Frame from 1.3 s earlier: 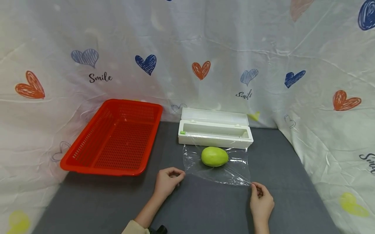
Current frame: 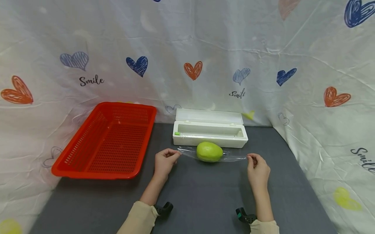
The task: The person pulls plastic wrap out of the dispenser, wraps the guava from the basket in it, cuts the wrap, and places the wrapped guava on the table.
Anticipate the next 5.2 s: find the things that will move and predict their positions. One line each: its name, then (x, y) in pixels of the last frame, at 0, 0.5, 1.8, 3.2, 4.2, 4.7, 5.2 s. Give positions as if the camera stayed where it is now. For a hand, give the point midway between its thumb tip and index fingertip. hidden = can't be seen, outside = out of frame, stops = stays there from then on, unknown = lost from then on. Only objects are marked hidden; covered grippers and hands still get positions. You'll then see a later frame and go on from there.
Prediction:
left hand: (170, 151) (170, 146) (173, 146) (171, 147) (170, 148) (165, 146) (187, 147)
right hand: (236, 154) (236, 146) (226, 149) (226, 150) (206, 150) stops

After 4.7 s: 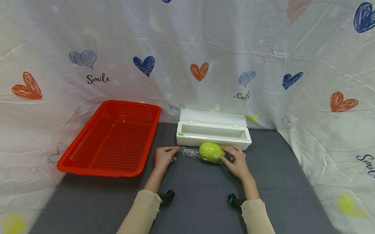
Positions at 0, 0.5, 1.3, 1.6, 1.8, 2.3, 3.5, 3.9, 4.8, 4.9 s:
left hand: (169, 146) (191, 147) (198, 149) (197, 149) (197, 150) (198, 151) (198, 149) (197, 144) (199, 152) (199, 152)

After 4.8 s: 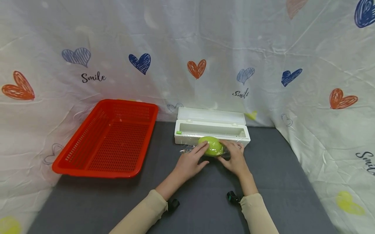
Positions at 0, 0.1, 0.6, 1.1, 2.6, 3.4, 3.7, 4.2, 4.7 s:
green guava: (211, 146) (211, 146) (212, 145) (212, 144) (212, 141) (211, 139) (213, 133) (216, 122) (215, 114)
clear plastic wrap: (211, 148) (211, 148) (212, 147) (213, 145) (212, 142) (212, 140) (214, 134) (216, 124) (215, 118)
left hand: (197, 151) (198, 151) (196, 145) (195, 142) (194, 144) (193, 138) (195, 133) (198, 122) (196, 114)
right hand: (206, 148) (206, 148) (206, 147) (207, 144) (206, 142) (206, 140) (208, 135) (210, 125) (208, 117)

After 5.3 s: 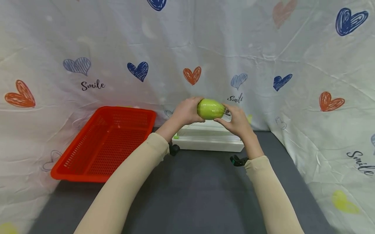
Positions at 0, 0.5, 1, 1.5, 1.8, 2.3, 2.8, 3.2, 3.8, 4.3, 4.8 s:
green guava: (211, 109) (211, 106) (212, 103) (213, 100) (214, 98) (215, 94) (215, 101) (216, 114) (215, 142) (212, 158) (208, 169)
clear plastic wrap: (211, 116) (211, 114) (212, 112) (212, 111) (214, 109) (214, 108) (214, 112) (215, 120) (214, 142) (211, 154) (209, 158)
left hand: (193, 110) (194, 107) (195, 104) (196, 102) (197, 100) (198, 97) (197, 103) (196, 115) (195, 141) (192, 158) (190, 167)
right hand: (205, 113) (207, 110) (207, 107) (208, 104) (210, 103) (210, 100) (211, 106) (212, 118) (212, 145) (208, 160) (203, 169)

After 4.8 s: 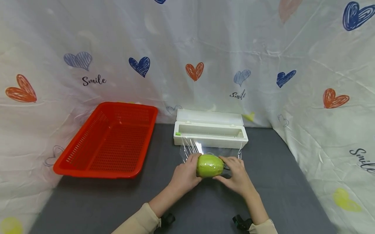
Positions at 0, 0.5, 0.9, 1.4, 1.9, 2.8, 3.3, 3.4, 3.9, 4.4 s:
green guava: (210, 166) (209, 167) (208, 166) (208, 165) (207, 160) (207, 159) (207, 159) (208, 158) (206, 156) (206, 153)
left hand: (192, 164) (190, 165) (190, 165) (190, 164) (190, 160) (190, 158) (190, 157) (190, 157) (189, 156) (188, 151)
right hand: (205, 166) (204, 167) (205, 166) (204, 164) (204, 161) (204, 159) (203, 159) (203, 159) (202, 156) (202, 153)

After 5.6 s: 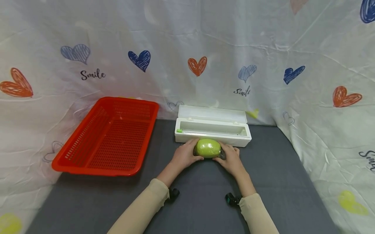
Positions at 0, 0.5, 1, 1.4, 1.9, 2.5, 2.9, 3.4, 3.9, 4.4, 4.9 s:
left hand: (191, 147) (191, 146) (191, 147) (191, 147) (186, 145) (166, 133) (186, 146) (193, 147) stops

